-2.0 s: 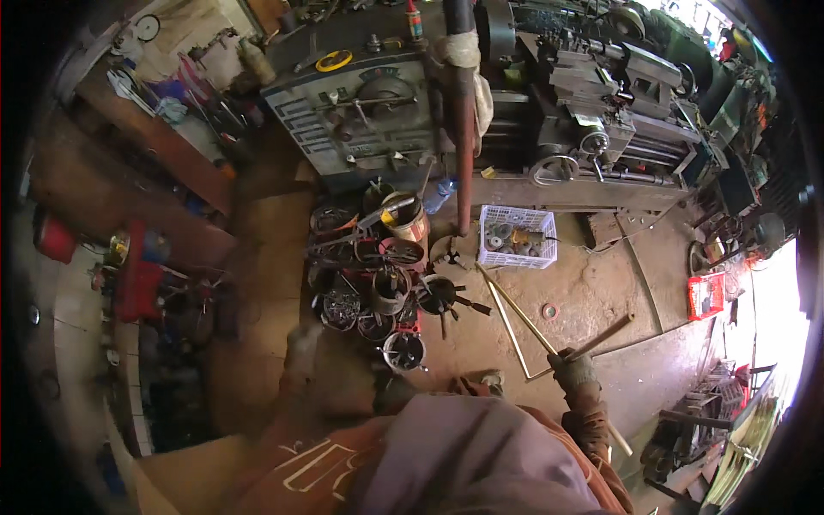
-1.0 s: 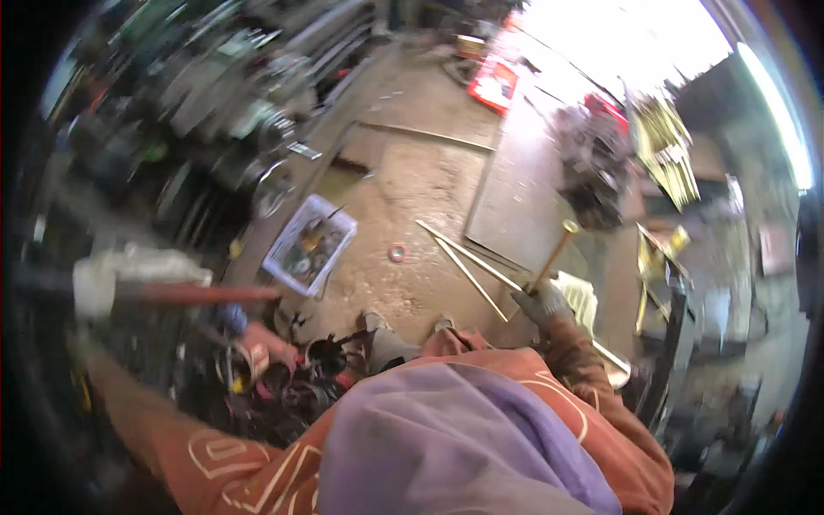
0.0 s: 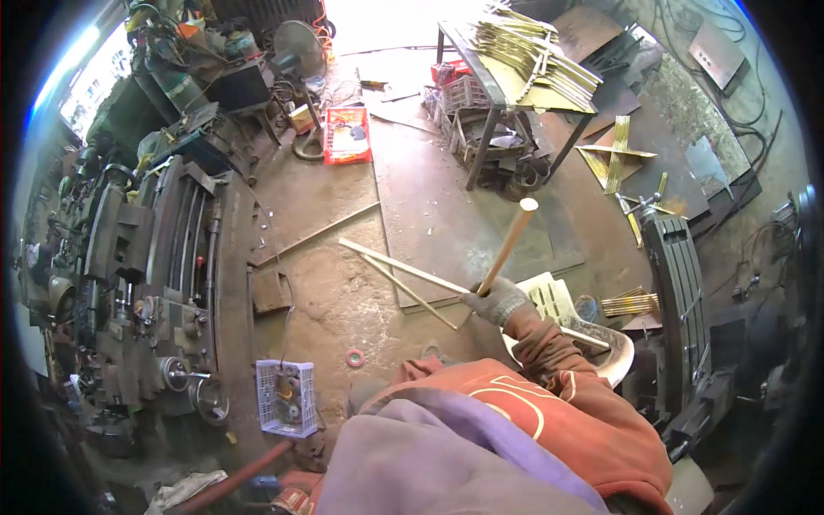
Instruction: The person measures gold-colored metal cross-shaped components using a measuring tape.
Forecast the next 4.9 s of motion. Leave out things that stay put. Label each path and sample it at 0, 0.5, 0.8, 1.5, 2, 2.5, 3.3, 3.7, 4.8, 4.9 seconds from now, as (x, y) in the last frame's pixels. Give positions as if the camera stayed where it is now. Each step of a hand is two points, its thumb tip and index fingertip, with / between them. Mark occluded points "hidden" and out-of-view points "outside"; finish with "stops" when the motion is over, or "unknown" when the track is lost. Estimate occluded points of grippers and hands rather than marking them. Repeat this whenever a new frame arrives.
gold metal cross-shaped tube frame: (479, 296) (577, 184) (597, 109) (570, 62) (560, 43) (565, 45) (550, 44) (552, 50) stops
tape measure with yellow blade: hidden (300, 329) (340, 233) hidden hidden hidden hidden hidden hidden hidden
left hand: (293, 412)/(304, 413) (293, 318)/(305, 322) (330, 217)/(342, 223) (357, 169)/(361, 173) (497, 46)/(496, 47) (545, 61)/(543, 60) (539, 67)/(537, 63) (541, 63)/(542, 57) stops
right hand: (464, 299)/(473, 300) (584, 178)/(576, 185) (611, 111)/(598, 114) (577, 63)/(572, 67) (567, 44)/(563, 47) (573, 49)/(568, 52) (555, 45)/(552, 47) (557, 51)/(554, 53) (550, 60)/(549, 62) (550, 58)/(550, 63)

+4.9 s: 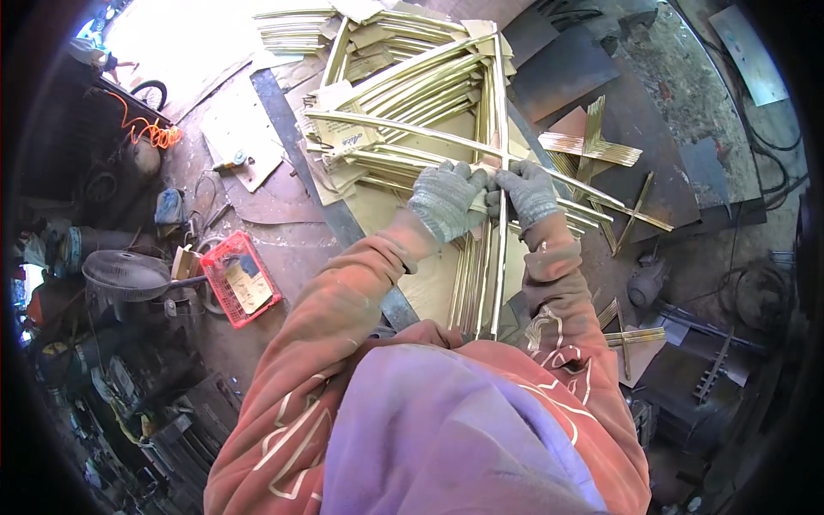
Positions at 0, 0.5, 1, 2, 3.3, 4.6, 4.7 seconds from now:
tape measure with yellow blade: hidden hidden hidden (488, 230) (467, 235) (579, 182) (578, 181)
left hand: (479, 215)/(481, 176) (482, 215)/(479, 174) (476, 193)/(459, 164) (458, 223)/(474, 218) (461, 222)/(453, 223) (301, 107)/(300, 115) (294, 104)/(295, 109)
right hand: (499, 170)/(499, 175) (494, 176)/(508, 176) (497, 180)/(515, 178) (458, 256)/(494, 197) (458, 245)/(474, 214) (574, 186)/(586, 189) (572, 185)/(584, 187)

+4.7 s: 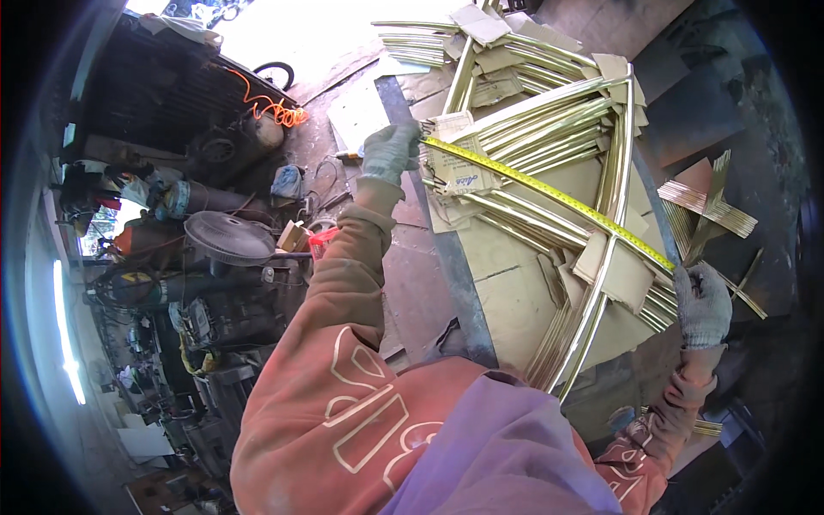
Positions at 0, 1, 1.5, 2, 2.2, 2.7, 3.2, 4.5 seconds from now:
tape measure with yellow blade: (686, 277) (694, 286) (718, 314) (711, 312) stops
left hand: (416, 126)/(417, 130) (434, 148)/(443, 141) (421, 143)/(431, 137) (407, 137)/(415, 133) stops
right hand: (681, 274)/(692, 278) (685, 278)/(695, 285) (716, 310)/(722, 313) stops

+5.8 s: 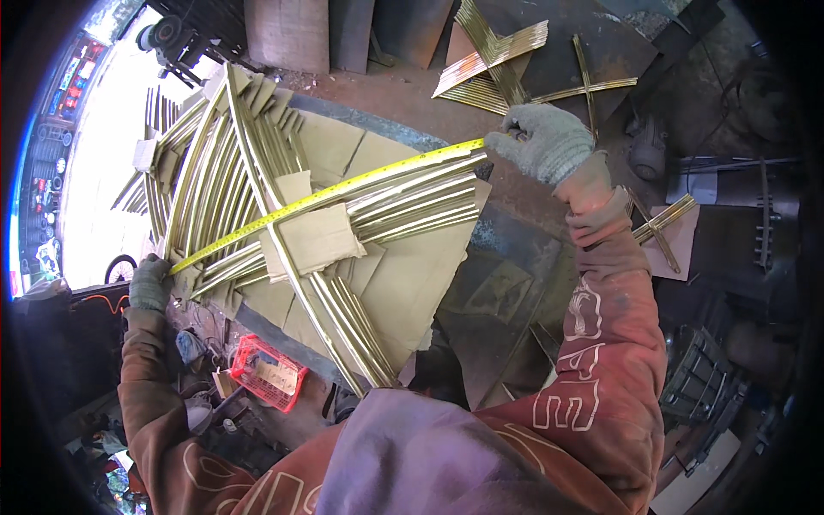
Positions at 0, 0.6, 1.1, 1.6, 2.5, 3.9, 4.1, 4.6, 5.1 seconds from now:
tape measure with yellow blade: (509, 136) (499, 141) (494, 144) (496, 152) (499, 153) (533, 265) (532, 334) (534, 442) (396, 446)
left hand: (166, 279)/(166, 271) (162, 281)/(164, 273) (164, 280)/(163, 274) (162, 283)/(162, 273) (163, 281)/(164, 272) (146, 258)/(147, 253) (137, 237)/(136, 229) (141, 191)/(149, 177) (224, 87)/(227, 78)
right hand: (493, 142)/(515, 134) (490, 140)/(510, 131) (488, 142)/(507, 131) (490, 151)/(511, 143) (493, 153)/(513, 146) (524, 258)/(543, 258) (520, 349)/(534, 348) (521, 441)/(532, 441) (391, 440)/(400, 446)

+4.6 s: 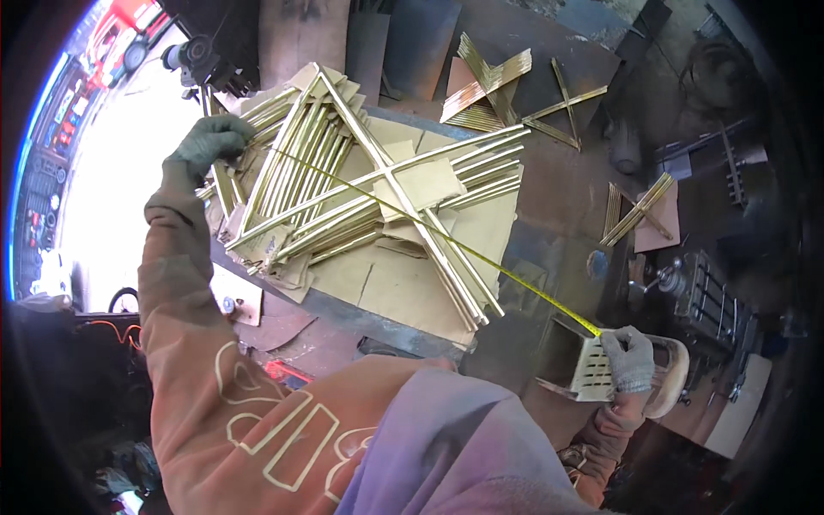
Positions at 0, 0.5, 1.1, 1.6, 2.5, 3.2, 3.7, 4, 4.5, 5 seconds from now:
tape measure with yellow blade: (614, 341) (498, 387) (489, 364) (496, 351) (491, 343) stops
left hand: (242, 143)/(250, 134) (311, 83)/(305, 79) (320, 94)/(319, 85) (311, 90)/(311, 77) stops
right hand: (604, 341)/(611, 344) (494, 380)/(499, 389) (484, 357)/(490, 370) (489, 339)/(497, 353) (483, 334)/(491, 343) stops

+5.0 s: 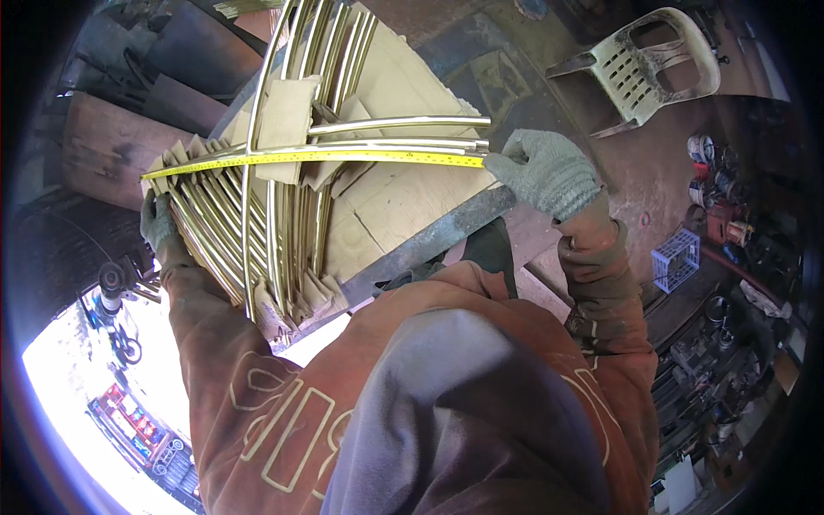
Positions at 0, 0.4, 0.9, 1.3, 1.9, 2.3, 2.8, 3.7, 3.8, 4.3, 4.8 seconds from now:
gold metal cross-shaped tube frame: (249, 156) (249, 156) (249, 156) (249, 156) (249, 156) (249, 156) (249, 156) (230, 203) (226, 204) (223, 214) (197, 276)
tape measure with yellow blade: (510, 161) (512, 158) (517, 148) (526, 117) (481, 160) (497, 180) (504, 234) (485, 337) (488, 336) (483, 349) (431, 388)
left hand: (162, 195)/(153, 190) (162, 194)/(155, 188) (166, 195)/(155, 192) (195, 271)/(184, 257) (329, 404)/(322, 401) (284, 341)/(266, 348) (233, 319)/(225, 313) (234, 285)/(223, 274) (233, 284)/(225, 275) (242, 266)/(234, 257) (236, 330)/(227, 319)
right hand: (491, 164)/(512, 163) (492, 159)/(515, 158) (500, 146)/(516, 146) (508, 108)/(522, 116) (446, 149)/(461, 150) (462, 175)/(475, 170) (483, 221)/(493, 221) (476, 319)/(481, 322) (480, 320)/(484, 321) (479, 336)/(482, 335) (427, 378)/(431, 375)

